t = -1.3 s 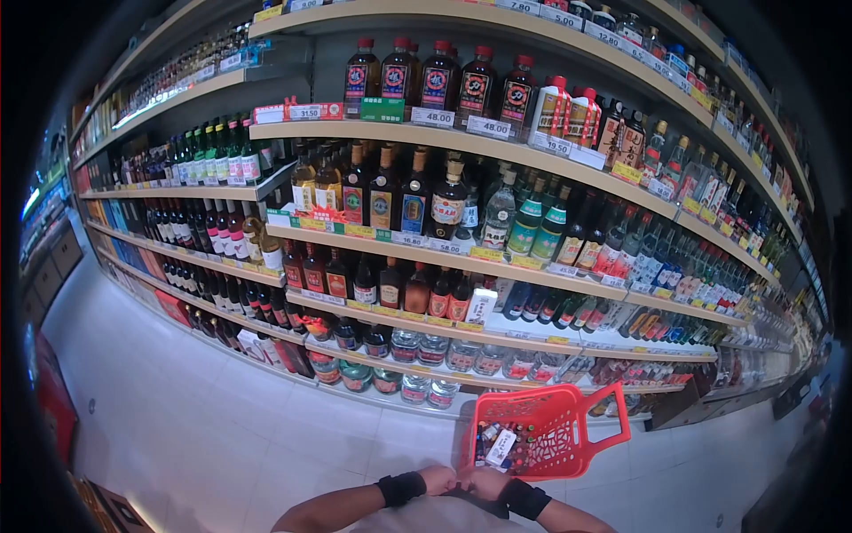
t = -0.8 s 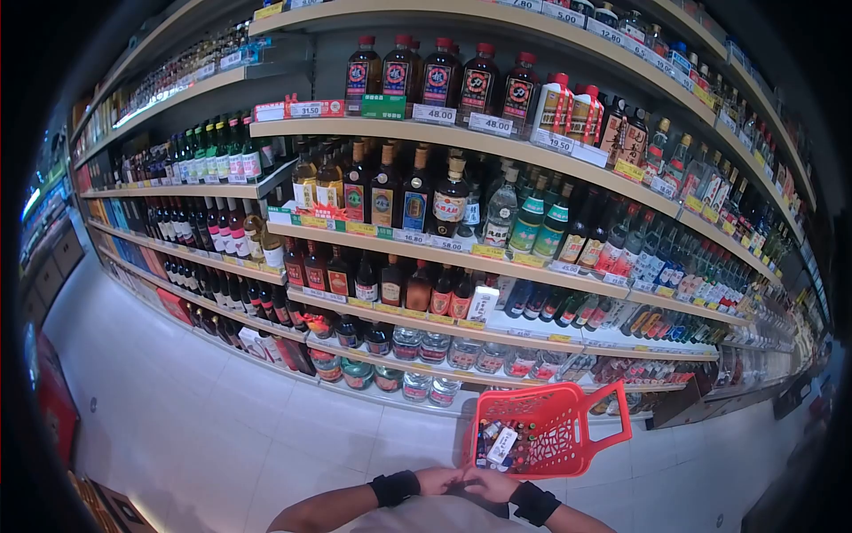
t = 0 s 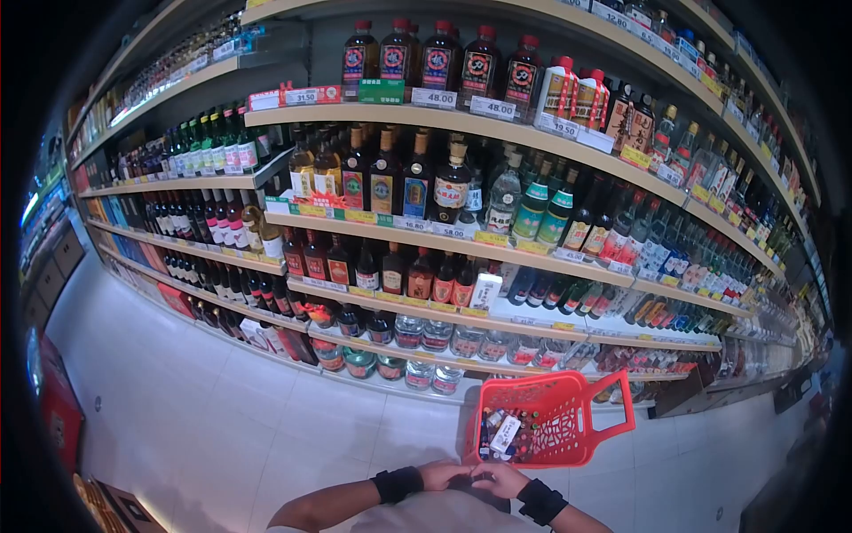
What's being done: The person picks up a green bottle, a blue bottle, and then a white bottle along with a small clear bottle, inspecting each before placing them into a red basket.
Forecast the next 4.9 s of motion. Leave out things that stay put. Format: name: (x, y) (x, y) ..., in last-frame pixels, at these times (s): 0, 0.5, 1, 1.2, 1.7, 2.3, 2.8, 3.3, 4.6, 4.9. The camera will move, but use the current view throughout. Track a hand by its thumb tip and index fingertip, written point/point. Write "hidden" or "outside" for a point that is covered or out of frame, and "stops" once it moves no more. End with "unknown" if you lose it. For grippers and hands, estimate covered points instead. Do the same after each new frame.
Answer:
small black case: (461, 481) (469, 471) (468, 441) (467, 444) (466, 425) (403, 297) (403, 292) (400, 292) (363, 285) (364, 285)
left hand: (451, 484)/(469, 474) (459, 482)/(472, 469) (456, 449)/(469, 433) (451, 448)/(470, 432) (448, 424)/(465, 402) (395, 307)/(395, 286) (396, 301)/(393, 283) (395, 301)/(392, 281) (360, 296)/(350, 276) (361, 296)/(352, 276)
right hand: (475, 486)/(473, 477) (474, 476)/(474, 466) (485, 441)/(480, 431) (496, 440)/(485, 430) (491, 406)/(473, 397) (444, 358)/(433, 347) (409, 370)/(395, 367) (402, 375)/(396, 371) (377, 398)/(382, 375) (379, 395)/(383, 377)

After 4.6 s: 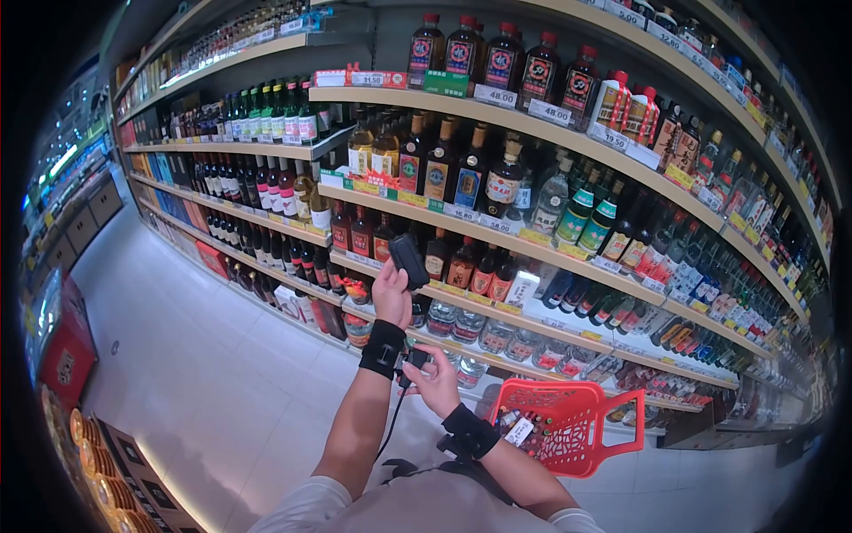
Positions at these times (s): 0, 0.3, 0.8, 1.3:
small black case: (409, 261) (410, 261) (456, 320) (486, 331)
left hand: (405, 270)/(398, 252) (406, 271)/(399, 251) (451, 334)/(447, 314) (443, 350)/(440, 330)
right hand: (406, 369)/(414, 348) (409, 367)/(415, 350) (446, 346)/(464, 328) (472, 331)/(478, 325)

